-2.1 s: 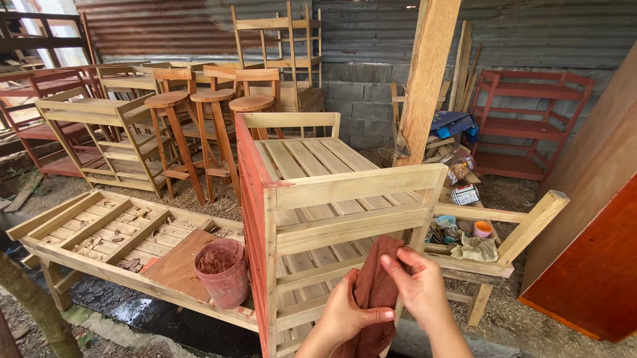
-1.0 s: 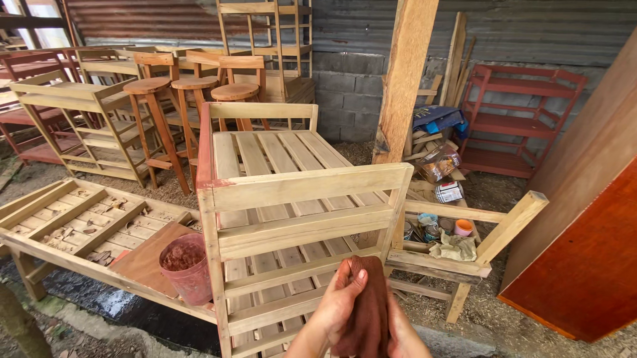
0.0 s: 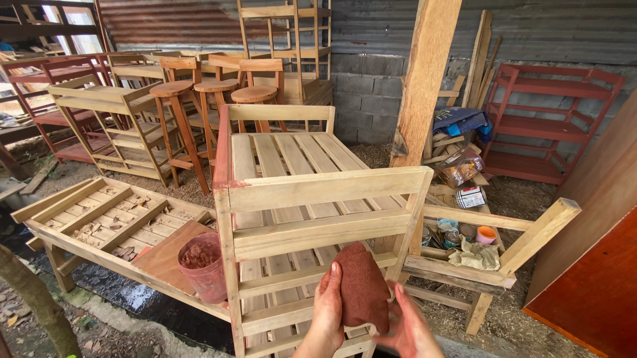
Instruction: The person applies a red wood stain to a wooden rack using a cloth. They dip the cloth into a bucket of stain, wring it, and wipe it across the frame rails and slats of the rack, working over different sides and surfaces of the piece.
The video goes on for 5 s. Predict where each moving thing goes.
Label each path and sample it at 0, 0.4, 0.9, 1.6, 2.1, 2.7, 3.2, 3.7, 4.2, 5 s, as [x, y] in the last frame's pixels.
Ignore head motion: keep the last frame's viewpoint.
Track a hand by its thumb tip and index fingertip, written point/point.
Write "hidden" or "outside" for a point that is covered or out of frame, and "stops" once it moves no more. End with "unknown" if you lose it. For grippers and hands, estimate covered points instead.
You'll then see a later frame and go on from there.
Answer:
reddish-brown stained cloth: [362, 288] [368, 276] [318, 200] [246, 165] [287, 167] [244, 172] [311, 170] [387, 167] [420, 162] [318, 169]
left hand: [333, 266]/[348, 266] [345, 265]/[330, 261] [289, 222]/[262, 224] [245, 214]/[221, 207] [272, 235]/[268, 223] [286, 238]/[281, 235] [293, 241]/[278, 236] [298, 234]/[275, 238] [293, 250]/[276, 238] [300, 246]/[281, 234]
right hand: [398, 286]/[393, 289] [410, 273]/[371, 255] [313, 211]/[321, 164] [262, 193]/[245, 169] [298, 188]/[282, 166] [272, 194]/[242, 182] [332, 194]/[303, 176] [402, 190]/[378, 170] [428, 187]/[411, 162] [338, 186]/[318, 175]

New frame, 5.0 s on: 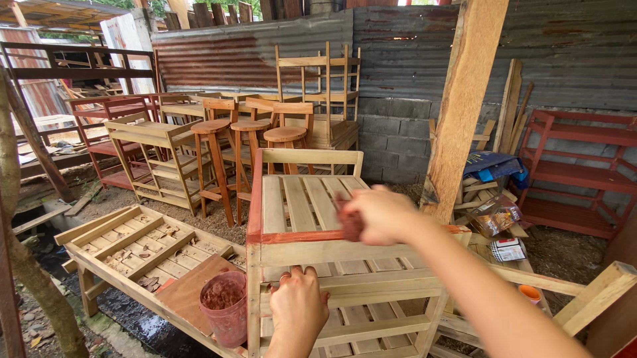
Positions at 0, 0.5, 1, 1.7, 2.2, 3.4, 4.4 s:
reddish-brown stained cloth: [349, 220] [341, 220] [333, 222] [308, 227] [266, 224] [406, 216] [428, 217]
left hand: [327, 299]/[307, 284] [326, 297]/[311, 279] [327, 301]/[308, 287] [325, 304]/[310, 287] [324, 296]/[307, 279] [331, 235]/[319, 229] [335, 236]/[325, 226]
right hand: [369, 239]/[349, 225] [354, 239]/[344, 230] [354, 244]/[334, 225] [319, 249]/[309, 233] [279, 247]/[265, 225] [414, 234]/[401, 218] [444, 239]/[428, 219]

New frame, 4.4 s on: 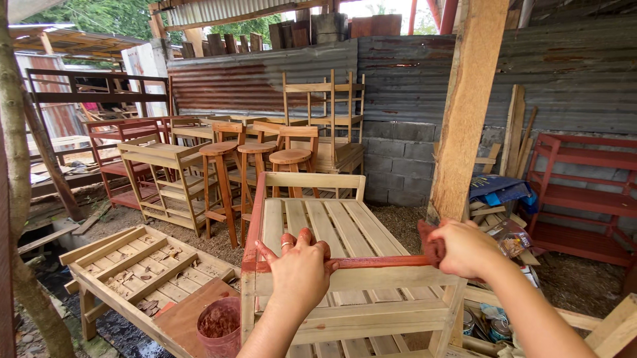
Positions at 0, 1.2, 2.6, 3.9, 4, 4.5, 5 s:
reddish-brown stained cloth: [432, 245] [455, 247] [468, 284] [428, 287] [421, 284] [300, 308] [411, 284]
left hand: [335, 264]/[324, 253] [388, 276]/[380, 254] outside/[272, 344] [305, 322]/[321, 285] [305, 322]/[320, 286] [302, 341]/[301, 318] [304, 347]/[310, 306]
right hand: [449, 268]/[431, 246] [465, 275]/[450, 242] [459, 275]/[494, 267] [415, 289]/[433, 276] [406, 287]/[428, 272] [287, 312]/[296, 286] [397, 286]/[413, 271]

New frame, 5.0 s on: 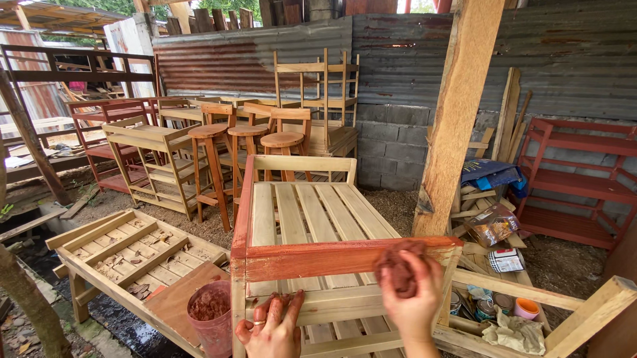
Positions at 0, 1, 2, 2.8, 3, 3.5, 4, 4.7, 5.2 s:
reddish-brown stained cloth: [400, 267] [249, 263] [257, 282] [275, 294] [280, 322] [284, 249] outside [382, 309] [468, 276]
left hand: [293, 329]/[299, 289] [300, 322]/[299, 298] [276, 357]/[280, 341] outside/[246, 354] outside/[243, 348] [222, 357]/[238, 331] outside/[250, 338] [327, 328]/[331, 294] [373, 311]/[381, 280]
right hand: [386, 270]/[403, 255] [241, 295]/[234, 269] [247, 323]/[236, 298] [264, 326]/[258, 299] outside/[259, 339] [272, 275]/[273, 252] outside [371, 316]/[381, 303] [453, 273]/[476, 265]

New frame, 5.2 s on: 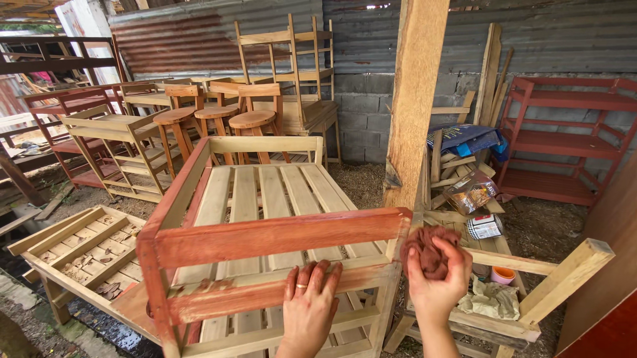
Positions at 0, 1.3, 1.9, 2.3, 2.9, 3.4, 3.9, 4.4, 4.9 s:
reddish-brown stained cloth: [429, 252] [419, 217] [421, 212] [393, 324] [420, 324] [400, 333] [385, 333] [369, 345] [393, 348]
left hand: [331, 296]/[338, 263] [332, 282]/[343, 260] [337, 282]/[348, 257] [338, 282]/[349, 258] [349, 289]/[349, 256] [359, 303]/[346, 280] [361, 309]/[358, 311] [337, 316]/[336, 315] [377, 340]/[373, 331]
right hand: [414, 249]/[436, 240] [402, 222]/[416, 213] [405, 220]/[417, 210] [378, 331]/[391, 320] [442, 312]/[439, 300] [426, 304]/[408, 295] [414, 311]/[416, 309] [403, 342]/[399, 335] [414, 351]/[399, 303]

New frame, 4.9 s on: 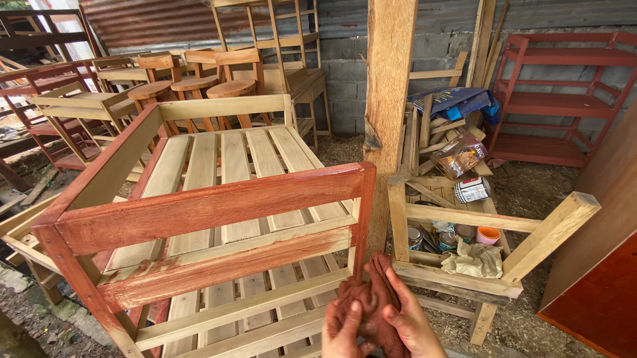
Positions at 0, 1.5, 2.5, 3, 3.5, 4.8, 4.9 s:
reddish-brown stained cloth: [370, 306] [365, 305] [378, 300] [373, 304] [371, 206] [371, 313] [367, 314]
left hand: [355, 300]/[353, 291] [312, 299]/[316, 278] [314, 296]/[317, 280] [315, 298]/[319, 280] [307, 298]/[315, 286] [337, 293]/[334, 271] [355, 283]/[358, 269]
right hand: [389, 307]/[377, 262] [355, 323]/[362, 282] [372, 311]/[376, 275] [366, 316]/[370, 278] [369, 197]/[381, 186] [365, 308]/[373, 276] [368, 299]/[376, 264]

